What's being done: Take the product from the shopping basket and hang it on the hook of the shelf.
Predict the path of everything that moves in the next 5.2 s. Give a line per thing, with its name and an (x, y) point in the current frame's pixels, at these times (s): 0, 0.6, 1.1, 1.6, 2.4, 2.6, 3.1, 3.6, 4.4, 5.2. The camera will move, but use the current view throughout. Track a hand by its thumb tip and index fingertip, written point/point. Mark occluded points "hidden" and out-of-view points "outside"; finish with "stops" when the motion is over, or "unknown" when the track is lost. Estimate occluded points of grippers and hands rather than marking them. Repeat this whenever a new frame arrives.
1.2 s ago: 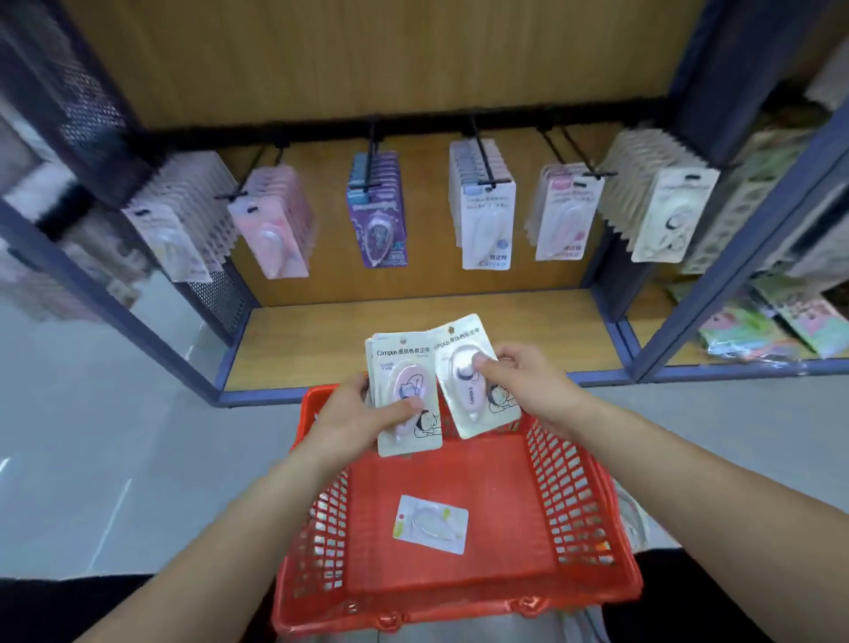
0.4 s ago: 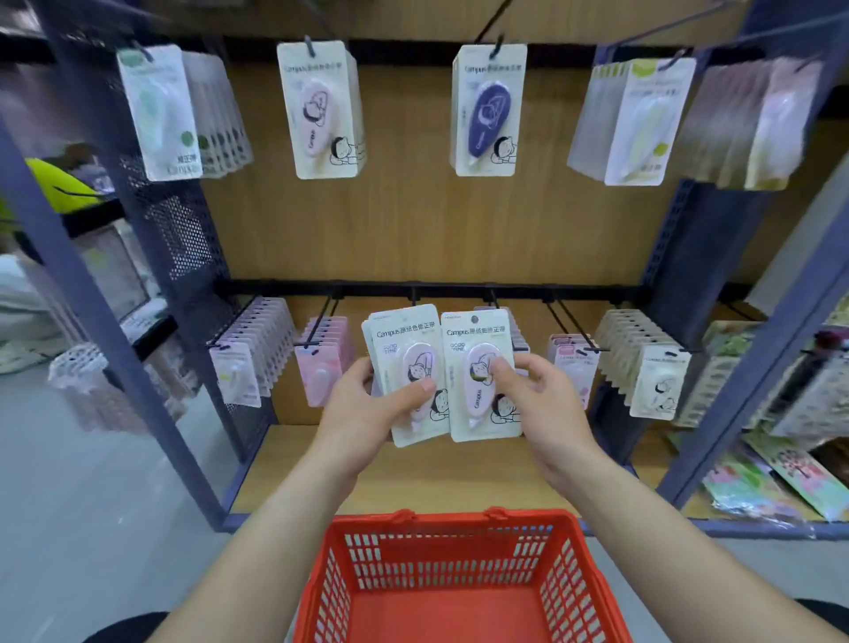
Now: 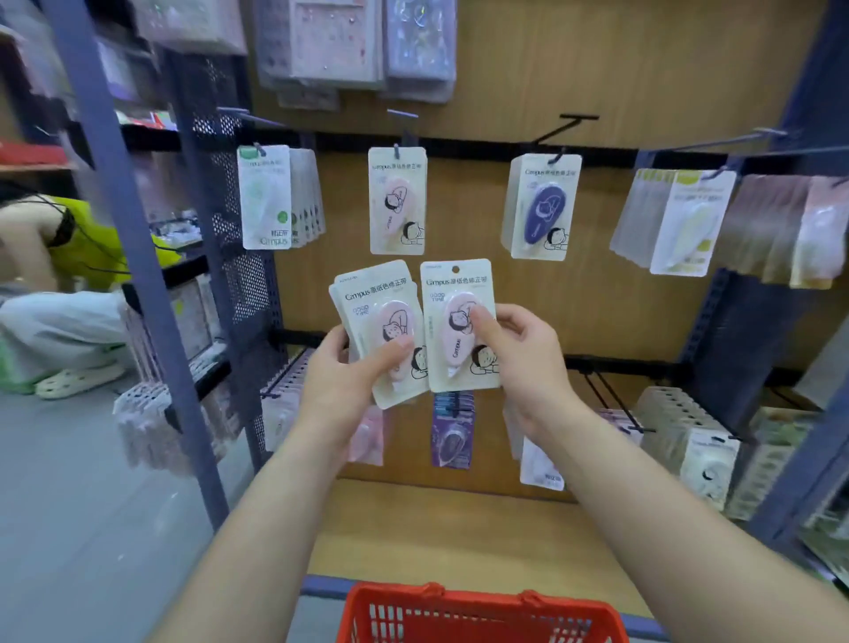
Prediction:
pink correction tape pack: (460, 325) (395, 194) (394, 199) (380, 197) hidden hidden hidden hidden hidden hidden
pink correction tape pack: (387, 331) (317, 305) (317, 310) (323, 313) (403, 208) (398, 200) stops
purple correction tape pack: hidden hidden hidden hidden (328, 313) (326, 311) (327, 311) (351, 320) (562, 218) (551, 206)
left hand: (408, 346)/(389, 324) (329, 311)/(319, 295) (329, 312)/(317, 298) (339, 305)/(332, 301) (334, 313)/(324, 300) (331, 310)/(322, 297) (333, 311)/(321, 298) (358, 321)/(346, 307) (466, 314)/(462, 296) (474, 325)/(467, 304)
right hand: (472, 310)/(468, 319) (407, 175)/(409, 190) (404, 198)/(420, 215) (340, 321)/(347, 307) (404, 222)/(420, 215) (397, 213)/(417, 205) (402, 201)/(422, 198) (401, 287)/(402, 294) (571, 229)/(579, 221) (567, 277)/(583, 268)

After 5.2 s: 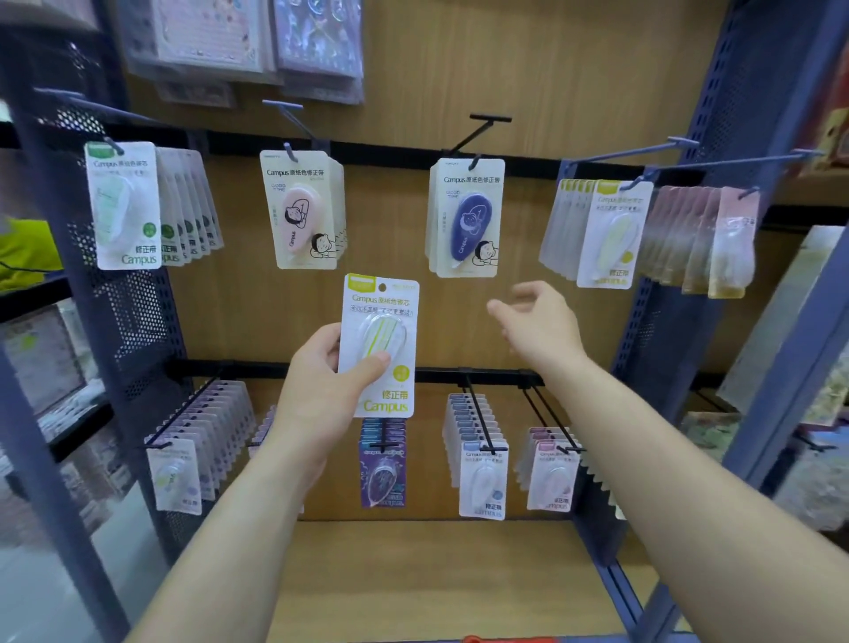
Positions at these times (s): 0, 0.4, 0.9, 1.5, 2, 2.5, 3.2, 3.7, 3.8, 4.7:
yellow-green correction tape pack: (379, 346) (508, 375) (646, 230) (635, 234) (648, 234) hidden hidden hidden hidden hidden
yellow-green correction tape pack: hidden hidden hidden hidden hidden outside outside outside outside (690, 224)
left hand: (385, 355)/(377, 331) (507, 390)/(497, 365) (635, 237)/(612, 204) (629, 229)/(605, 206) (543, 415)/(530, 386) outside outside outside outside (541, 314)/(526, 279)
right hand: (491, 295)/(509, 284) (595, 368)/(593, 358) (687, 401)/(678, 385) (694, 406)/(686, 390) (632, 444)/(626, 428) outside outside outside outside (673, 223)/(677, 220)

